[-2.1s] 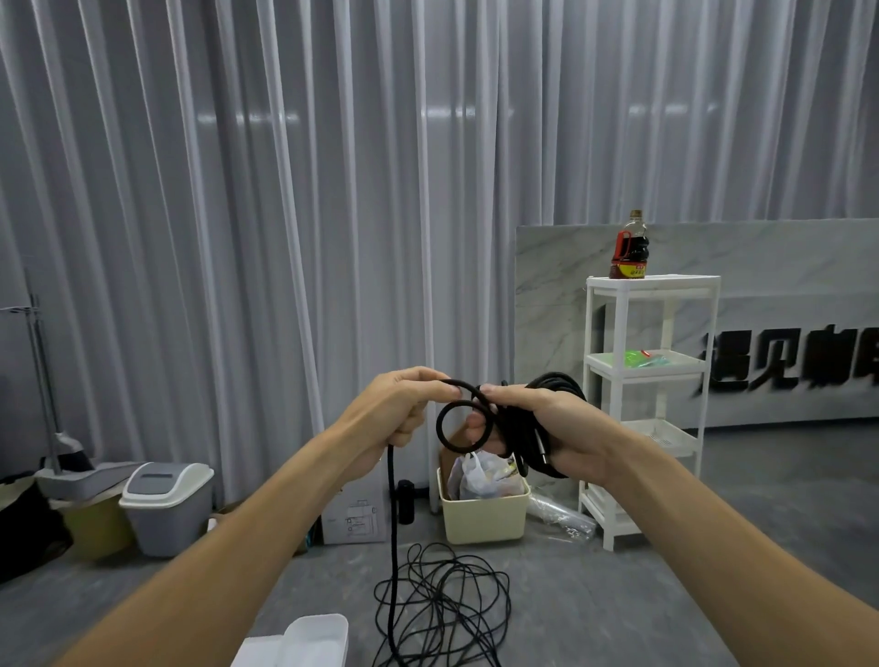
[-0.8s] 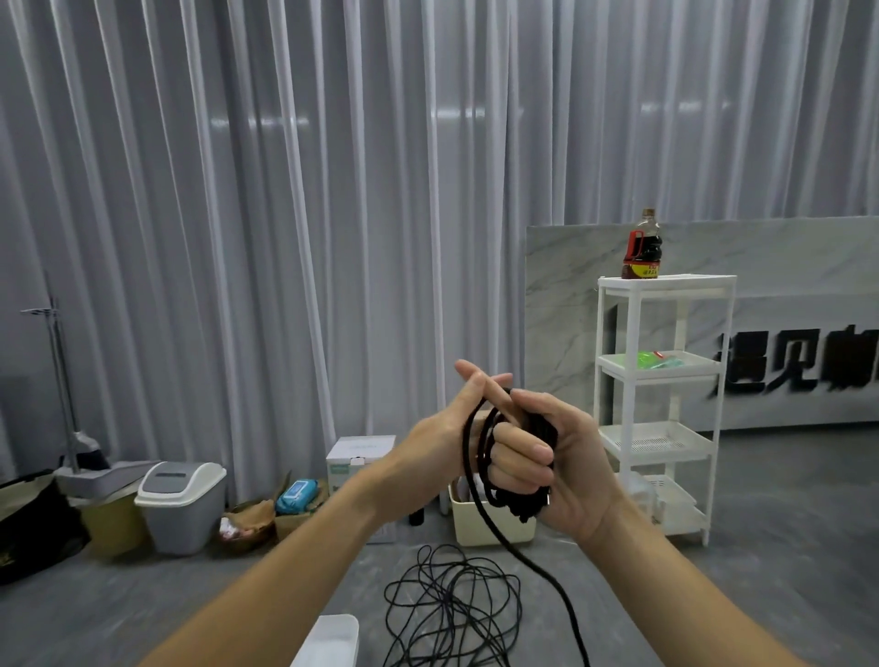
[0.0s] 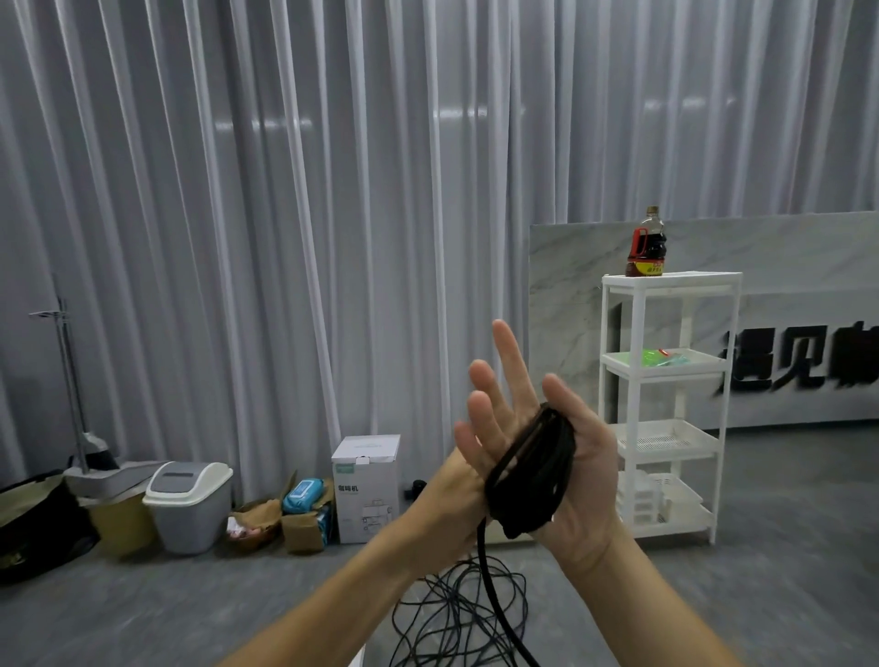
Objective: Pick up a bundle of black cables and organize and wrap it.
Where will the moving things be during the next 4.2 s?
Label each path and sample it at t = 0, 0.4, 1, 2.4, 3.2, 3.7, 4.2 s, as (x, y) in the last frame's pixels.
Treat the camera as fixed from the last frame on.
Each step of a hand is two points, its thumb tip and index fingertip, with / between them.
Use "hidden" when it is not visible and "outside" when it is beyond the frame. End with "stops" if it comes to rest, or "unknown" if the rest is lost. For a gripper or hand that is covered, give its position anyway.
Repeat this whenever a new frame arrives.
thick black coiled cable: (530, 470) (524, 471) (563, 537) outside outside outside outside
left hand: (521, 458)/(545, 464) (503, 467)/(526, 503) (532, 600)/(525, 645) outside outside outside (490, 665)/outside
right hand: (512, 381)/(463, 341) (537, 387)/(509, 347) (503, 490)/(510, 443) (468, 665)/(445, 623) (498, 658)/(507, 610) outside outside

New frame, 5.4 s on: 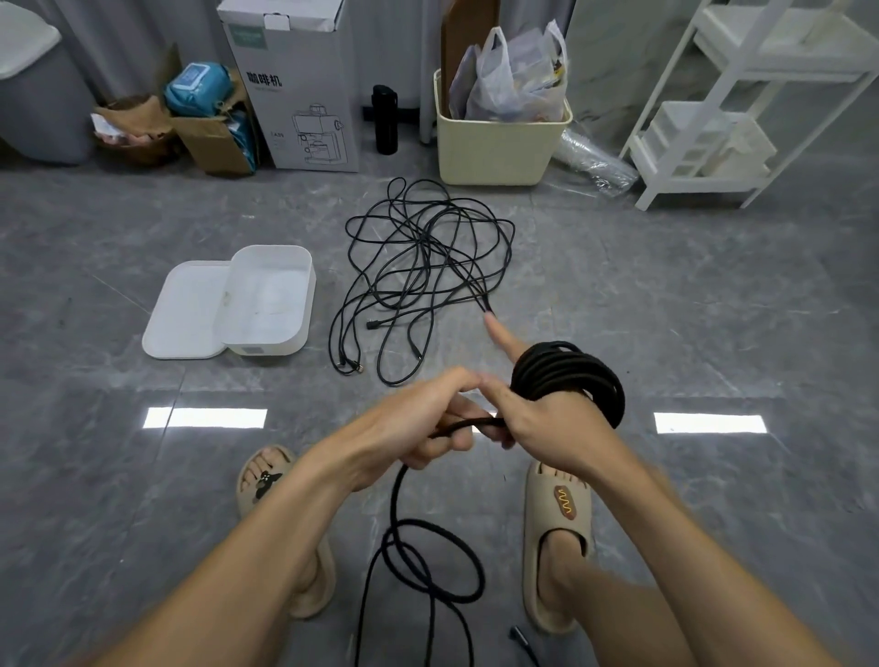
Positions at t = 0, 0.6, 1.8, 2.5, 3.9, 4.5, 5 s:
thick black coiled cable: (566, 382) (483, 455) (592, 356) (507, 443) (585, 350) (485, 450) (499, 407)
left hand: (482, 366)/(508, 439) (463, 312)/(454, 391) (472, 339)/(522, 426) (457, 348)/(437, 417) (464, 339)/(532, 419) (471, 334)/(438, 390) (446, 309)/(531, 376)
right hand: (478, 371)/(486, 304) (432, 395)/(372, 498) (517, 312)/(569, 246) (446, 381)/(436, 493) (548, 285)/(578, 245) (439, 377)/(393, 505) (489, 328)/(417, 299)

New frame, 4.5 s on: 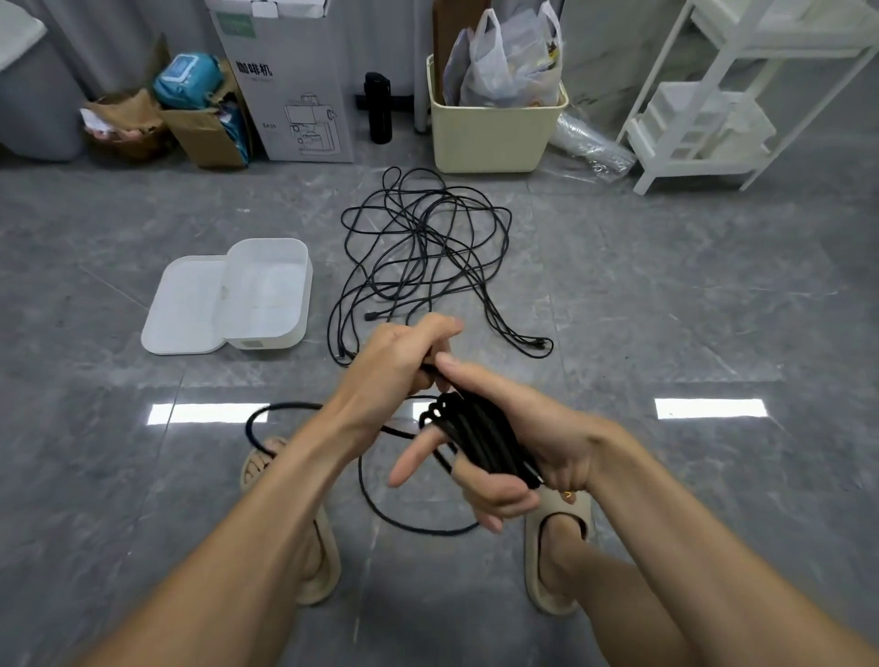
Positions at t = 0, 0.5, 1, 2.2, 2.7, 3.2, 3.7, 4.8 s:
thick black coiled cable: (481, 435) (493, 392) (540, 346) (497, 437) (458, 446) (510, 360) (529, 340) (509, 420)
left hand: (465, 320)/(433, 377) (440, 296)/(526, 360) (443, 310)/(518, 386) (455, 388)/(455, 392) (467, 335)/(461, 320) (475, 410)/(476, 401) (516, 434)/(523, 409) (487, 363)/(429, 391)
right hand: (432, 363)/(391, 490) (481, 312)/(410, 286) (573, 251)/(520, 240) (440, 382)/(431, 502) (441, 450)/(368, 514) (494, 307)/(430, 273) (524, 270)/(507, 230) (458, 340)/(446, 445)

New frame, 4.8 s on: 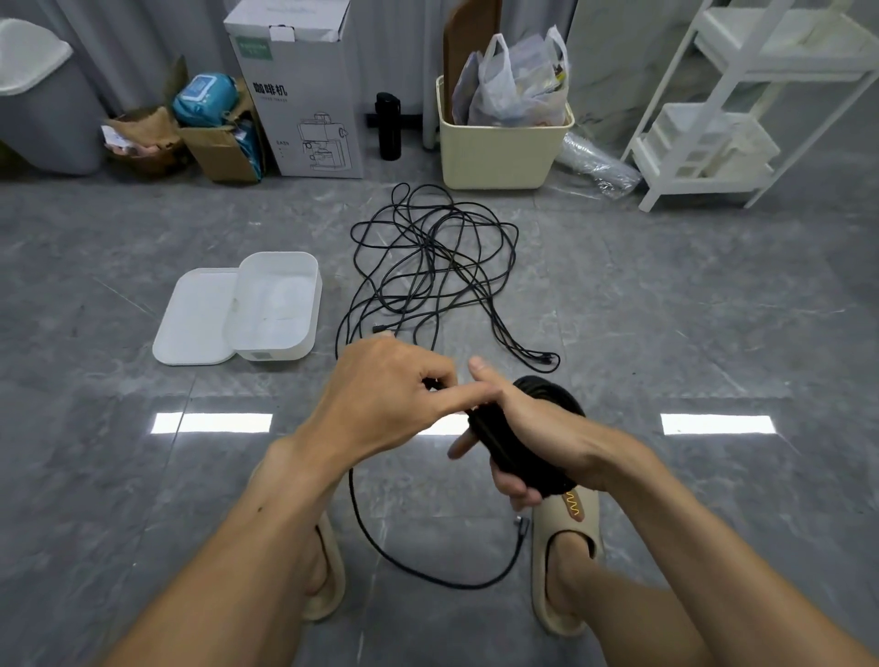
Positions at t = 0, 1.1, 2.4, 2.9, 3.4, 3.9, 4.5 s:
thick black coiled cable: (522, 437) (526, 379) (500, 446) (547, 370) (557, 403) (488, 455) (477, 482)
left hand: (501, 382)/(443, 408) (471, 355)/(505, 387) (488, 368)/(483, 380) (492, 383)/(522, 396) (501, 417)/(493, 417) (458, 433)/(496, 379) (442, 460)/(500, 426)
right hand: (472, 357)/(457, 461) (535, 301)/(466, 292) (466, 366)/(458, 491) (549, 311)/(547, 331) (487, 366)/(501, 409) (470, 337)/(480, 468) (443, 387)/(449, 527)

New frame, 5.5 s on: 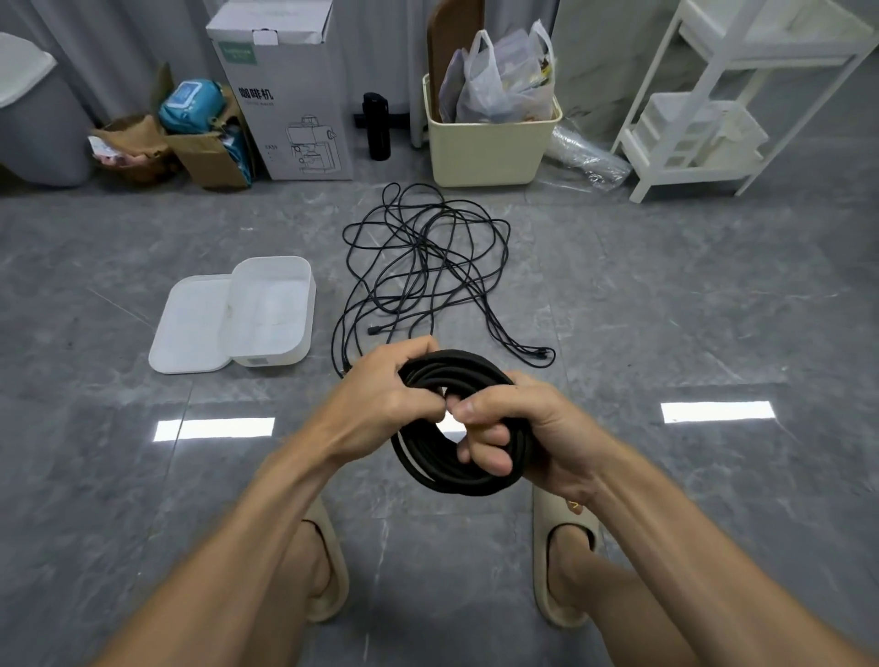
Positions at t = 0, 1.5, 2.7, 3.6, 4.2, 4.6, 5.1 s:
thick black coiled cable: (460, 421) (474, 399) (499, 369) (464, 375) (457, 397) (460, 406) (478, 385)
left hand: (447, 413)/(435, 391) (447, 402)/(453, 338) (436, 356)/(422, 364) (403, 295)/(441, 328) (439, 296)/(426, 341) (454, 306)/(437, 338) (440, 314)/(469, 348)
right hand: (451, 411)/(451, 417) (468, 395)/(489, 398) (498, 375)/(506, 374) (455, 360)/(445, 352) (447, 380)/(441, 397) (448, 376)/(442, 378) (474, 345)/(485, 362)

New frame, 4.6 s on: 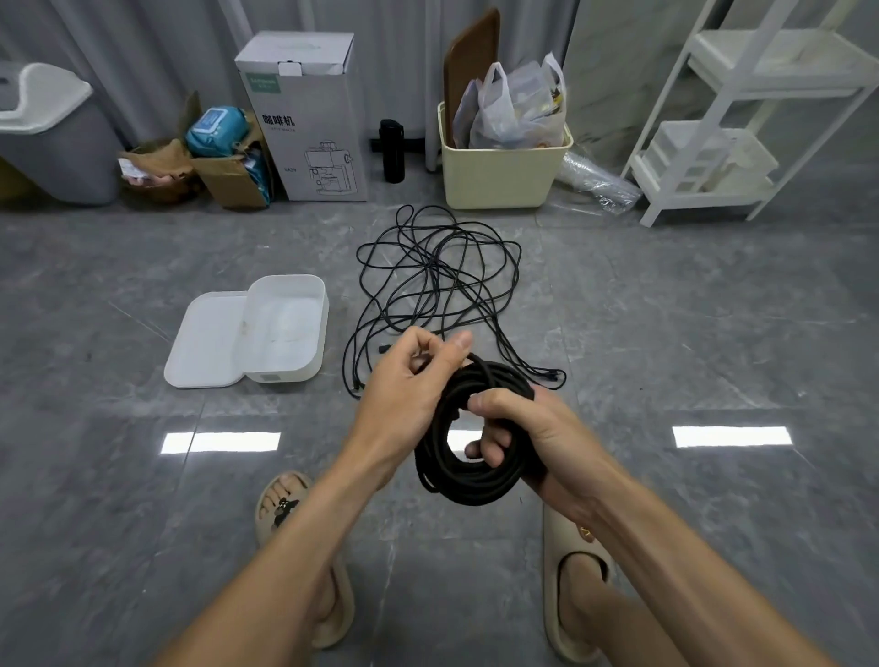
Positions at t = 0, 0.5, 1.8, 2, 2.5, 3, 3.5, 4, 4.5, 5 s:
thick black coiled cable: (475, 432) (493, 410) (510, 399) (509, 400) (495, 397) (489, 408) (508, 396) (495, 391) (478, 416) (492, 406)
left hand: (470, 332)/(453, 362) (456, 339)/(484, 372) (499, 393)/(494, 383) (507, 392)/(497, 385) (491, 393)/(501, 402) (467, 399)/(439, 432) (464, 359)/(472, 382) (448, 335)/(461, 368) (464, 363)/(450, 385) (457, 344)/(462, 371)
right hand: (463, 401)/(457, 403) (490, 371)/(501, 388) (507, 379)/(503, 374) (502, 380)/(507, 375) (486, 376)/(498, 366) (475, 396)/(490, 382) (496, 376)/(512, 366) (487, 368)/(494, 363) (488, 369)/(461, 382) (495, 358)/(465, 360)

